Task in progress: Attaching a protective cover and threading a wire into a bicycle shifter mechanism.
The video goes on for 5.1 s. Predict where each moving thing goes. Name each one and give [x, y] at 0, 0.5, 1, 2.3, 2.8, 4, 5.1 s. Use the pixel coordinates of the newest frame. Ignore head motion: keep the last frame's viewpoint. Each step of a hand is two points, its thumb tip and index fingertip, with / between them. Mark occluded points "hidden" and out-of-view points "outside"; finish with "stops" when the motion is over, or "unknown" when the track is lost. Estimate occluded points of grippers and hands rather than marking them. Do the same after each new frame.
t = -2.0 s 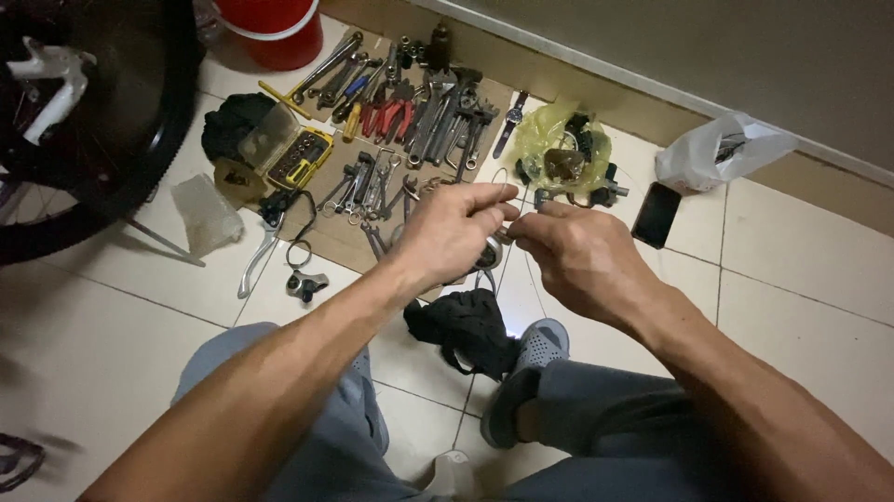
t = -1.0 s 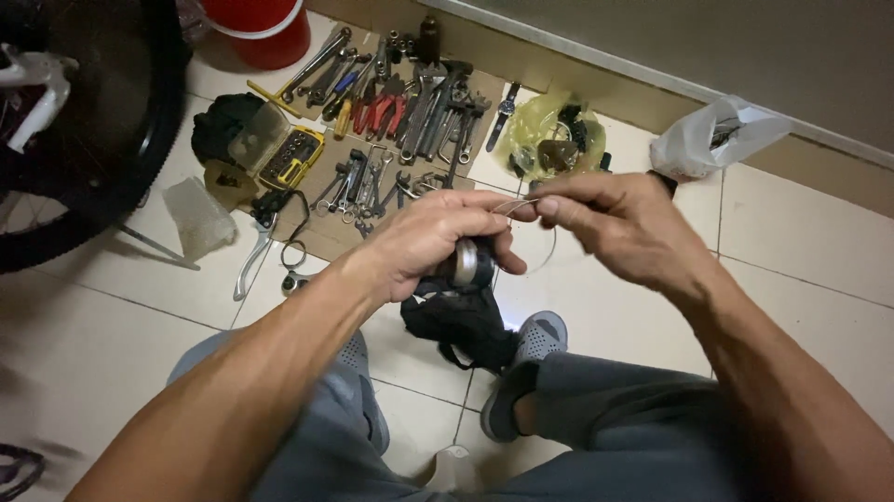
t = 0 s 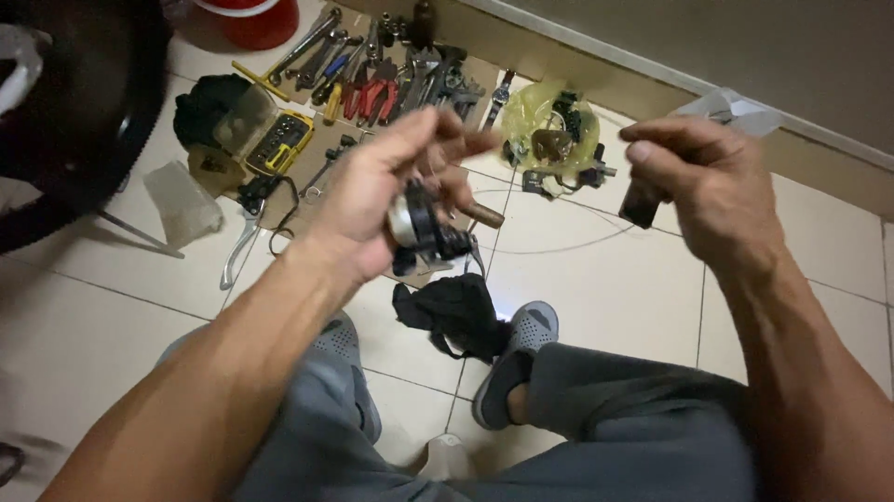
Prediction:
black and silver bicycle shifter: [419, 227] [427, 219] [424, 261] [427, 267] [431, 259] [436, 252] [442, 246]
thin steel shifter cable: [566, 223] [682, 234] [503, 197] [494, 224] [516, 226] [515, 211] [474, 167]
left hand: [439, 118]/[453, 132] [430, 108]/[467, 96] [479, 173]/[500, 209] [481, 168]/[488, 212] [483, 168]/[495, 189] [488, 158]/[496, 183] [452, 154]/[466, 179]
right hand: [634, 151]/[623, 137] [540, 234]/[525, 229] [522, 173]/[519, 169] [487, 198]/[483, 150] [513, 182]/[504, 189] [540, 149]/[542, 196] [485, 216]/[479, 221]

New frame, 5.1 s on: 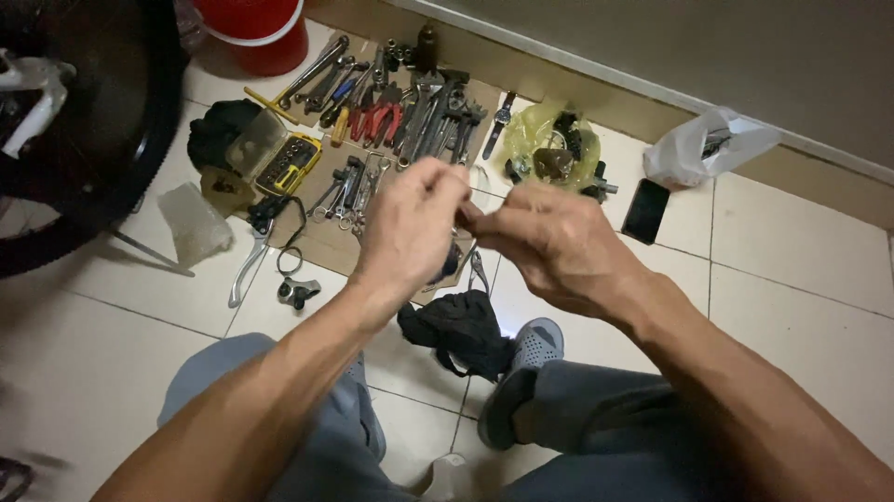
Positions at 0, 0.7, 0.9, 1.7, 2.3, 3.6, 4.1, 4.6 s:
black and silver bicycle shifter: [447, 264] [437, 294] [428, 298] [424, 276] [451, 300] [467, 268] [476, 294] [445, 280]
thin steel shifter cable: [478, 188] [510, 256] [513, 266] [462, 234] [473, 256] [505, 213] [519, 235] [485, 213]
left hand: [456, 176]/[469, 200] [484, 218]/[491, 240] [492, 235]/[500, 254] [446, 204]/[471, 209] [464, 228]/[473, 241] [472, 187]/[488, 196] [489, 208]/[512, 218] [458, 192]/[477, 197]
right hand: [488, 235]/[482, 240] [504, 229]/[502, 235] [513, 236]/[508, 242] [614, 207]/[607, 196] [481, 263]/[486, 257] [532, 219]/[514, 176] [541, 205]/[515, 186] [589, 189]/[576, 171]

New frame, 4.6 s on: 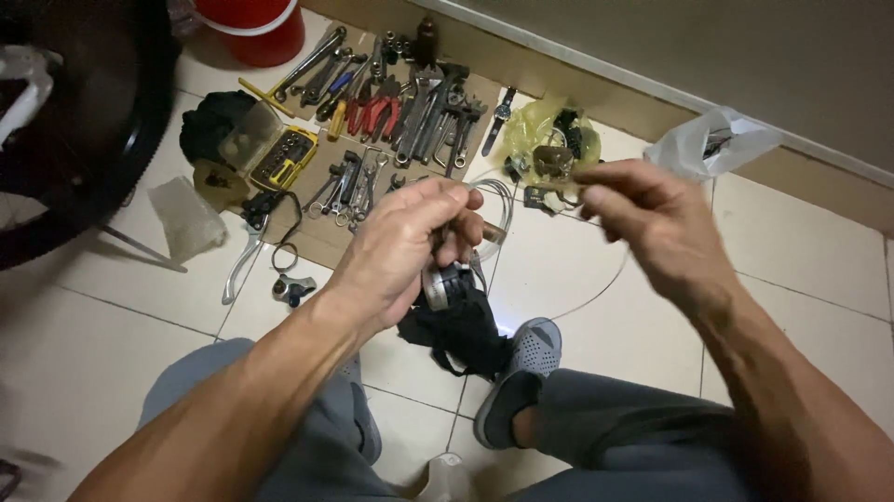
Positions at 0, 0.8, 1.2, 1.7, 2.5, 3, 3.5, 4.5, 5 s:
black and silver bicycle shifter: [444, 286] [455, 278] [452, 299] [459, 290] [447, 293] [453, 279] [462, 264] [471, 249] [428, 226]
thin steel shifter cable: [486, 216] [477, 236] [505, 249] [522, 253] [516, 250] [511, 235] [507, 211] [513, 190] [450, 147]
left hand: [459, 195]/[479, 200] [471, 205]/[482, 217] [489, 215]/[495, 243] [496, 215]/[501, 244] [492, 217]/[503, 239] [485, 204]/[498, 229] [474, 185]/[491, 203] [481, 174]/[498, 186] [413, 137]/[438, 147]
right hand: [594, 194]/[580, 174] [485, 256]/[483, 245] [492, 237]/[485, 210] [514, 219]/[508, 214] [581, 154]/[576, 148] [553, 160]/[539, 146] [519, 193]/[500, 161] [492, 240]/[494, 191] [556, 248]/[533, 227]

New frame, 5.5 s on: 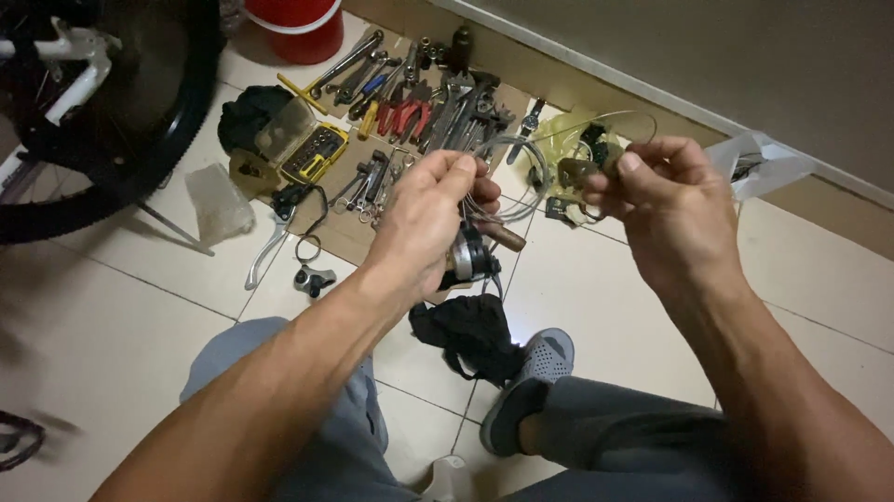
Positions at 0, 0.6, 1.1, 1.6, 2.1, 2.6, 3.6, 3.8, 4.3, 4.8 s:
black and silver bicycle shifter: [469, 257] [470, 266] [485, 274] [487, 254] [482, 250] [495, 249] [502, 273] [496, 269] [490, 283] [525, 290]
thin steel shifter cable: [511, 179] [525, 192] [555, 210] [550, 189] [542, 171] [543, 171] [529, 220] [544, 213] [544, 234] [575, 249]
left hand: [465, 163]/[486, 170] [483, 169]/[502, 183] [514, 194]/[536, 201] [509, 172]/[529, 180] [493, 157]/[517, 158] [498, 161]/[522, 164] [513, 189]/[525, 178] [523, 185]/[540, 187] [529, 190]/[545, 197] [572, 199]/[581, 211]
right hand: [625, 163]/[633, 152] [608, 155]/[625, 141] [626, 155]/[637, 136] [587, 198]/[570, 151] [539, 231]/[526, 203] [540, 224]/[562, 185] [530, 188]/[535, 185] [607, 127]/[615, 132] [606, 136]/[608, 148] [585, 204]/[588, 221]

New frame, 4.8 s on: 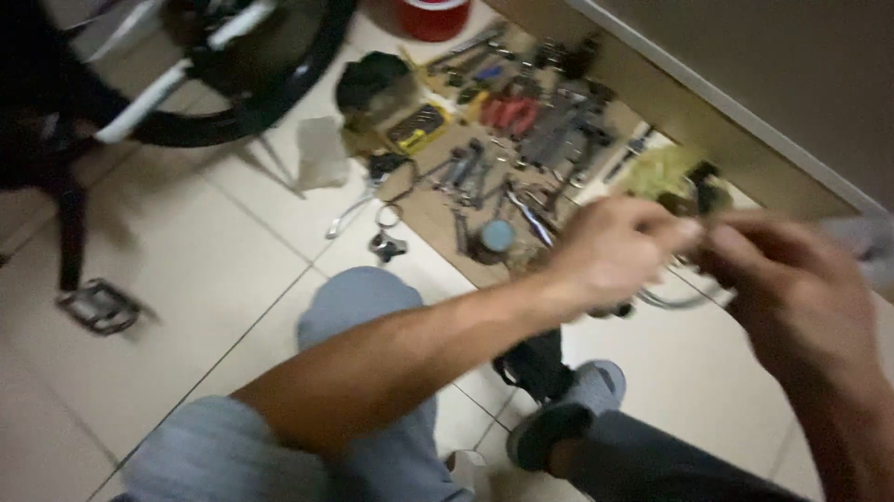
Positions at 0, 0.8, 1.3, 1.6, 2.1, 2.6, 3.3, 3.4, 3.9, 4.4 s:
black and silver bicycle shifter: [612, 305] [622, 290] [629, 289] [614, 280] [629, 281] [614, 280] [577, 286] [574, 281] [580, 267] [578, 265]
thin steel shifter cable: [677, 276] [696, 245] [690, 232] [686, 222] [698, 218] [676, 230] [644, 247] [644, 244] [675, 244] [657, 227]
left hand: [693, 224]/[689, 239] [679, 214]/[710, 218] [681, 202]/[690, 228] [649, 194]/[664, 210] [657, 195]/[671, 213] [648, 200]/[666, 217] [645, 216]/[649, 242] [645, 212]/[646, 243] [660, 207]/[655, 246] [638, 188]/[641, 222]
right hand: [701, 232]/[698, 250] [727, 194]/[740, 209] [734, 169]/[731, 186] [744, 185]/[716, 174] [739, 224]/[750, 208] [707, 223]/[710, 204] [664, 228]/[669, 184] [659, 236]/[663, 188] [716, 269]/[689, 174] [683, 257]/[672, 187]

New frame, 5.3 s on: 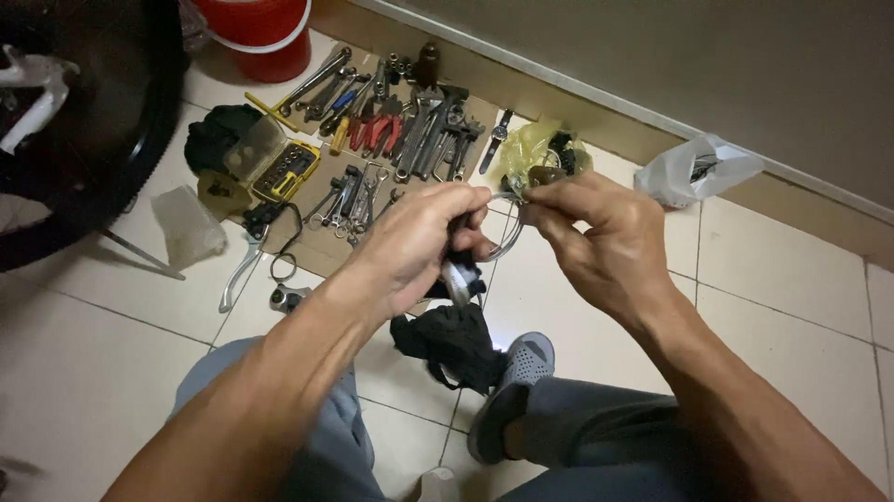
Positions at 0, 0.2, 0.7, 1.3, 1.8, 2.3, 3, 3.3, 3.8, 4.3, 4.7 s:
black and silver bicycle shifter: [460, 278] [476, 267] [470, 256] [465, 244] [447, 255] [450, 232] [447, 223] [441, 221] [444, 224] [446, 228] [448, 231]
thin steel shifter cable: [499, 223] [501, 202] [503, 206] [511, 194] [484, 215] [467, 209] [461, 199] [456, 202] [461, 211] stops
left hand: [482, 192]/[480, 218] [490, 186]/[493, 214] [489, 173]/[493, 207] [489, 180]/[498, 185] [473, 190]/[481, 191] [458, 187]/[465, 196] [442, 177]/[453, 194] [443, 179]/[441, 198] [446, 197]/[451, 210] [461, 191]/[468, 213] [450, 202]/[464, 212]
right hand: [528, 209]/[522, 193] [520, 209]/[531, 164] [513, 204]/[527, 169] [531, 187]/[528, 158] [500, 205]/[487, 182] [506, 196]/[492, 201] [499, 194]/[490, 198] [502, 198]/[492, 203] [464, 204]/[475, 192] [489, 201]/[485, 202] [479, 210]/[473, 207]

